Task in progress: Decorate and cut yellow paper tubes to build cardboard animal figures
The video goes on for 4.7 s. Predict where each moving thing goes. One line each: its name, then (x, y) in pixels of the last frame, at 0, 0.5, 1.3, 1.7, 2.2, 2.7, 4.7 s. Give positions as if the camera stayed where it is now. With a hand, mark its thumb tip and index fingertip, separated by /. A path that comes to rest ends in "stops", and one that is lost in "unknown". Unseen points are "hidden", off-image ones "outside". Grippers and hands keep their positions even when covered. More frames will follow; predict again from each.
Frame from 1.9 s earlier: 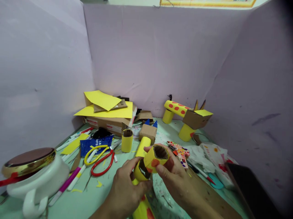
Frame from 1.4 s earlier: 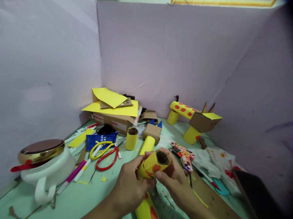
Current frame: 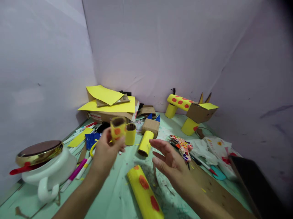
short yellow tube with red spots: (119, 128) (106, 129) stops
long yellow tube with red spots: (145, 193) (140, 189) (150, 158) (150, 156) (151, 146) (149, 145) (129, 167)
left hand: (127, 136)/(120, 131) (112, 134)/(105, 125) (142, 165)/(141, 147) (139, 162)/(139, 148) (137, 148)/(134, 135) (138, 147)/(132, 134) (126, 153)/(122, 160)
right hand: (153, 157)/(152, 144) (133, 211)/(140, 167) (156, 172)/(152, 151) (157, 166)/(152, 150) (163, 151)/(159, 143) (155, 156)/(159, 140) (157, 123)/(156, 124)

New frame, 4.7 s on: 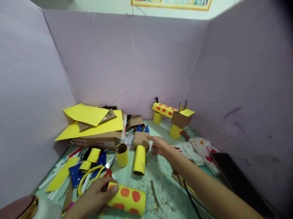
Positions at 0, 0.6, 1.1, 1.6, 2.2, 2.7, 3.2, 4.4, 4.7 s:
long yellow tube with red spots: (126, 199) outside hidden hidden hidden hidden hidden (116, 171) (125, 142)
cardboard animal head on yellow tube with heart: (141, 150) (141, 150) (142, 146) (147, 137) (162, 140) (147, 151) (159, 200) (183, 184) (183, 179)
left hand: (122, 184)/(118, 191) (130, 172)/(125, 185) (142, 162)/(137, 163) (132, 148)/(138, 158) (136, 153)/(134, 151) (124, 158)/(128, 153) (134, 172)/(131, 183) (113, 185)/(125, 167) (124, 148)/(130, 134)
right hand: (148, 136)/(147, 136) (148, 155)/(152, 155) (145, 156)/(147, 156) (154, 148)/(147, 145) (160, 139)/(153, 141) (157, 201)/(149, 196) outside/(139, 164) (162, 166)/(160, 160) (160, 169)/(158, 161)

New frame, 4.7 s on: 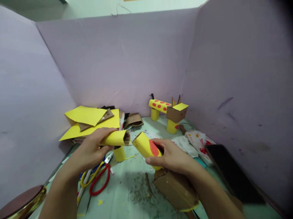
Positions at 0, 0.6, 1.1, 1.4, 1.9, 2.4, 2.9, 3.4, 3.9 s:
long yellow tube with red spots: (114, 139) (116, 149) (112, 179) stops
cardboard animal head on yellow tube with heart: (162, 168) (158, 161) (156, 166) (146, 141) (138, 126) (155, 133) (138, 129) (141, 143) (139, 192)
left hand: (115, 144)/(121, 131) (105, 154)/(121, 140) (131, 167)/(126, 140) (128, 146)/(126, 141) (130, 152)/(125, 139) (153, 163)/(146, 146) (137, 147)/(143, 147) (119, 155)/(118, 145) (134, 162)/(128, 168)
right hand: (146, 161)/(147, 154) (151, 169)/(146, 157) (149, 173)/(141, 154) (165, 151)/(169, 126) (158, 131)/(159, 122) (164, 129)/(160, 121) (146, 146)/(138, 139) (172, 146)/(172, 128) (134, 205)/(128, 175)

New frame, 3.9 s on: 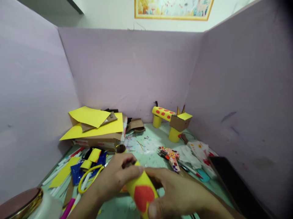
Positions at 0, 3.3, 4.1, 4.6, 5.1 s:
cardboard animal head on yellow tube with heart: (149, 201) (178, 173) (178, 184) (176, 188) (173, 174)
scissors with yellow and red handles: (94, 176) hidden (104, 173) (108, 173) (108, 164)
right hand: (146, 214)/(136, 181) (176, 175)/(154, 156) (186, 194)/(158, 177) (181, 190)/(158, 179) (168, 176)/(155, 162)

